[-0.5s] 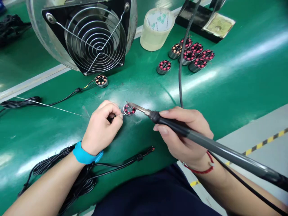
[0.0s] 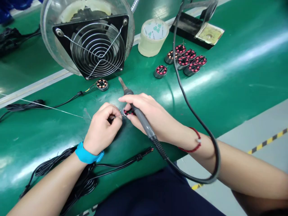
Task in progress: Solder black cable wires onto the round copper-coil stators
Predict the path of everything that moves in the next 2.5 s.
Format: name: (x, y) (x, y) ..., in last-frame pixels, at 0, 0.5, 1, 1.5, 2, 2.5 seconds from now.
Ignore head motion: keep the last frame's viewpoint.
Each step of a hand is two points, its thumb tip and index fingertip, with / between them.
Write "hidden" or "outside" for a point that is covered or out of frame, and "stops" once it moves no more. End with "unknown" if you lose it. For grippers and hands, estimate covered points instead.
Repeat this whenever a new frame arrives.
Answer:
soldering iron: (141, 118) (135, 120) (137, 123) (135, 120) (155, 113) (156, 113)
round red-coil stator: (127, 112) (126, 112) (128, 116) (122, 117) (107, 102) (64, 88)
bundled black cable: (56, 162) (48, 167) (47, 170) (40, 174) (69, 180) (48, 157)
left hand: (117, 117)/(120, 121) (115, 116)/(116, 119) (121, 117)/(118, 122) (121, 119)/(119, 127) (112, 102)/(102, 86) (71, 90)/(66, 84)
right hand: (131, 114)/(119, 103) (128, 116)/(118, 102) (127, 120)/(118, 106) (125, 115)/(117, 105) (143, 107)/(136, 93) (142, 107)/(133, 96)

